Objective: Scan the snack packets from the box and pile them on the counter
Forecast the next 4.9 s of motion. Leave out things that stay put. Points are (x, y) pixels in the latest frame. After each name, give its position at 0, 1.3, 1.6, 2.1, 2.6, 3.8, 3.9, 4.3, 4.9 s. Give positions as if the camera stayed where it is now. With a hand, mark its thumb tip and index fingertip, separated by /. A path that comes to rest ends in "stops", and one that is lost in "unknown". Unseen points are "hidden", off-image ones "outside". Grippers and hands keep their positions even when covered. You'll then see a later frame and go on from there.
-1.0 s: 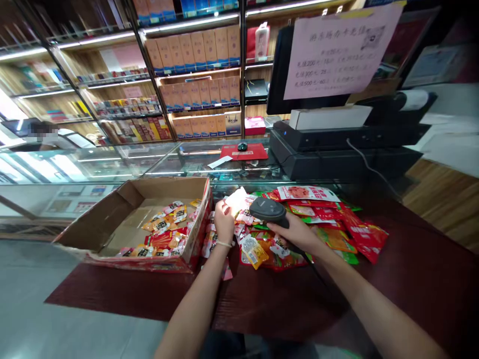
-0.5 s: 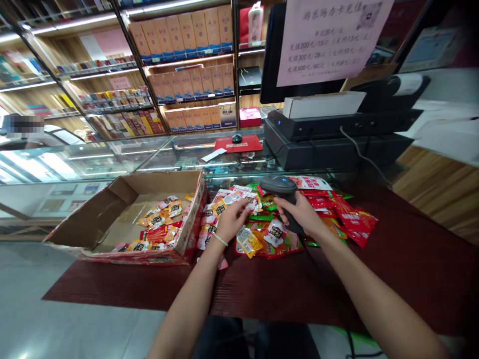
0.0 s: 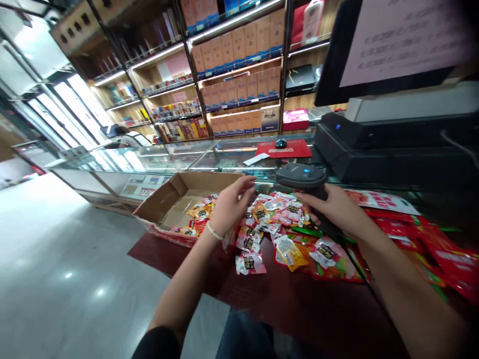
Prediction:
black handheld barcode scanner: (303, 179) (257, 188) (290, 185) (337, 199) (319, 206) (307, 217) (306, 218) (312, 213) (310, 199)
small orange and white snack packet: hidden (200, 199) (219, 179) (281, 190) (264, 208) (267, 205) (267, 206) (268, 209) hidden
left hand: (253, 191)/(257, 181) (201, 201)/(193, 200) (220, 184)/(210, 188) (281, 197)/(276, 195) (268, 208)/(269, 204) (275, 210)/(274, 210) (275, 211)/(274, 208) (266, 212)/(268, 201) (264, 208)/(272, 198)
right hand: (293, 196)/(302, 200) (252, 202)/(261, 204) (282, 200)/(290, 204) (327, 209)/(332, 214) (313, 216)/(321, 224) (303, 230)/(311, 232) (302, 232)/(310, 235) (306, 225)/(315, 230) (301, 211)/(310, 219)

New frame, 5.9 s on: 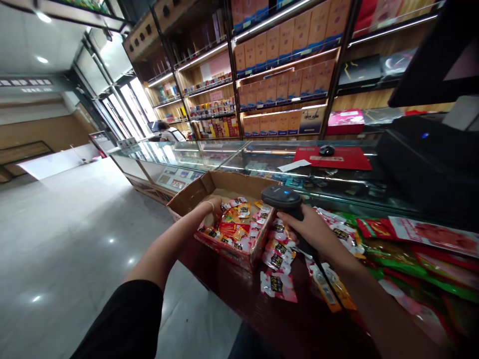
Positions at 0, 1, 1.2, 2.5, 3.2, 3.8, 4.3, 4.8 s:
black handheld barcode scanner: (284, 200) (290, 210) (283, 217) outside (387, 184) (291, 195) (295, 194) (310, 201)
small orange and white snack packet: hidden (229, 187) (231, 188) (388, 245) (380, 245) (373, 244) stops
small pink and white snack packet: hidden hidden hidden hidden hidden hidden (240, 187) (247, 179)
left hand: (222, 216)/(223, 209) (216, 170)/(238, 174) (216, 172)/(243, 173) (405, 269)/(394, 232) (260, 181)/(260, 177) (237, 207)/(239, 202) (243, 191)/(240, 193) (248, 181)/(244, 183)
right hand: (277, 213)/(284, 219) (283, 228)/(285, 219) (279, 236)/(279, 224) outside (370, 201)/(370, 205) (281, 207)/(290, 213) (287, 209)/(294, 213) (299, 216)/(305, 216)

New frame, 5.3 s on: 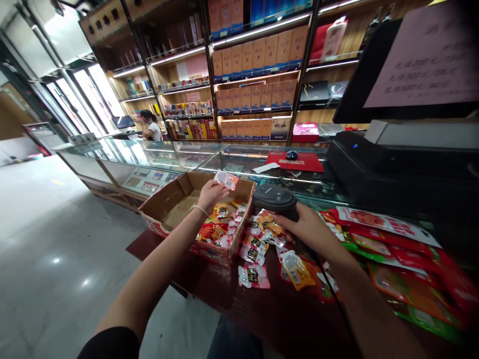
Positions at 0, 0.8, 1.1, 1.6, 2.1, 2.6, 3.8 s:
black handheld barcode scanner: (277, 200) (403, 181) (411, 180) (331, 183) (266, 195) (260, 200) (343, 256)
small pink and white snack packet: (226, 179) (340, 273) (343, 272) (332, 272) hidden hidden hidden
small pink and white snack packet: hidden hidden hidden hidden hidden (227, 236) (285, 237)
left hand: (227, 182)/(221, 184) (323, 266)/(322, 265) (334, 275)/(333, 266) (268, 216)/(272, 211) (211, 212)/(214, 212) (219, 245)/(220, 241) (282, 225)/(294, 229)
right hand: (271, 215)/(274, 214) (386, 194)/(383, 197) (391, 193)/(389, 198) (319, 196)/(322, 198) (258, 208)/(267, 217) (253, 210)/(257, 214) (336, 271)/(330, 255)

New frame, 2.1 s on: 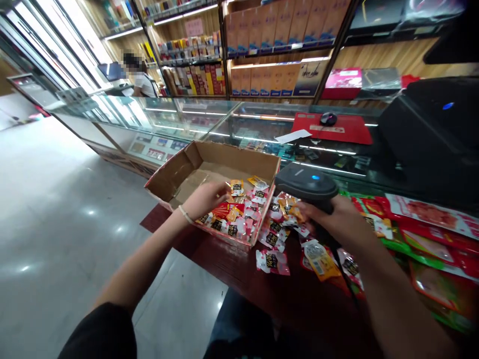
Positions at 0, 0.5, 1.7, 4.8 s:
black handheld barcode scanner: (308, 185) (293, 188) (409, 273) hidden
small pink and white snack packet: hidden (244, 221) (324, 239) hidden
left hand: (227, 197)/(230, 195) (235, 229)/(236, 226) (323, 223)/(337, 228) (269, 178)/(264, 187)
right hand: (294, 203)/(304, 212) (284, 202)/(286, 204) (397, 293)/(384, 266) unknown

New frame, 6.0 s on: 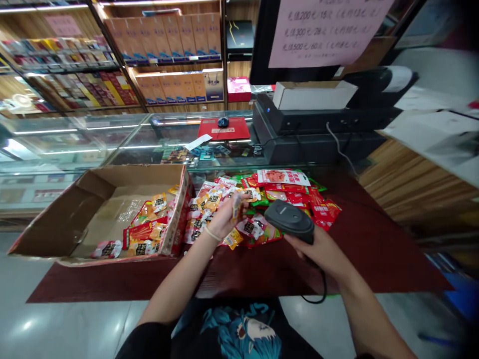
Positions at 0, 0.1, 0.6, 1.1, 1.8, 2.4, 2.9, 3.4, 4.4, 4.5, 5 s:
black handheld barcode scanner: (290, 220) (311, 218) (327, 222) (278, 202) (184, 196) (182, 192) (188, 197) (223, 203) (287, 226) (292, 224) (309, 224)
small orange and white snack packet: (238, 205) (259, 217) (277, 219) (266, 222) hidden hidden hidden hidden hidden hidden hidden
small pink and white snack packet: (108, 249) (108, 249) (108, 249) (108, 249) (108, 249) (112, 246) (118, 227) (127, 203) (211, 195) (223, 196) (266, 222)
left hand: (242, 195)/(250, 197) (260, 209)/(259, 206) (266, 224)/(275, 216) (234, 214)/(242, 206) (110, 222)/(117, 219) (104, 259)/(110, 253) (111, 260)/(110, 253) (127, 198)/(128, 197) (223, 195)/(223, 189) (228, 195)/(229, 190) (259, 233)/(267, 223)
right hand: (283, 236)/(285, 234) (300, 232)/(308, 239) (317, 233)/(326, 242) (270, 218)/(272, 216) (177, 213)/(183, 204) (175, 207)/(180, 201) (181, 214)/(191, 214) (216, 220)/(220, 210) (280, 241)/(281, 232) (285, 239)/(287, 233) (301, 236)/(310, 242)

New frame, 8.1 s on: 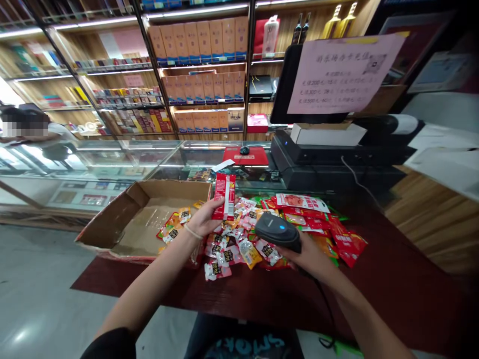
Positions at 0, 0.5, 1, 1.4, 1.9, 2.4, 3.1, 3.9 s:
black handheld barcode scanner: (278, 231) (299, 231) (322, 232) (306, 225) (241, 209) (208, 197) (220, 195) (226, 204)
red rectangular snack packet: (224, 196) (235, 196) (250, 206) (253, 203) hidden hidden hidden hidden
orange snack packet with red border: (166, 230) (166, 230) (166, 230) (166, 230) (166, 230) (170, 220) (166, 200) (178, 203)
left hand: (227, 199)/(234, 194) (240, 201)/(243, 199) (261, 216)/(254, 205) (263, 219)/(261, 207) (167, 209)/(171, 203) (170, 228)/(168, 220) (163, 202)/(162, 203) (184, 203)/(186, 201)
right hand: (275, 247)/(273, 235) (293, 246)/(298, 246) (313, 243)/(315, 248) (297, 237)/(303, 244) (234, 225)/(241, 227) (205, 210)/(207, 208) (214, 207)/(222, 210) (221, 219)/(223, 212)

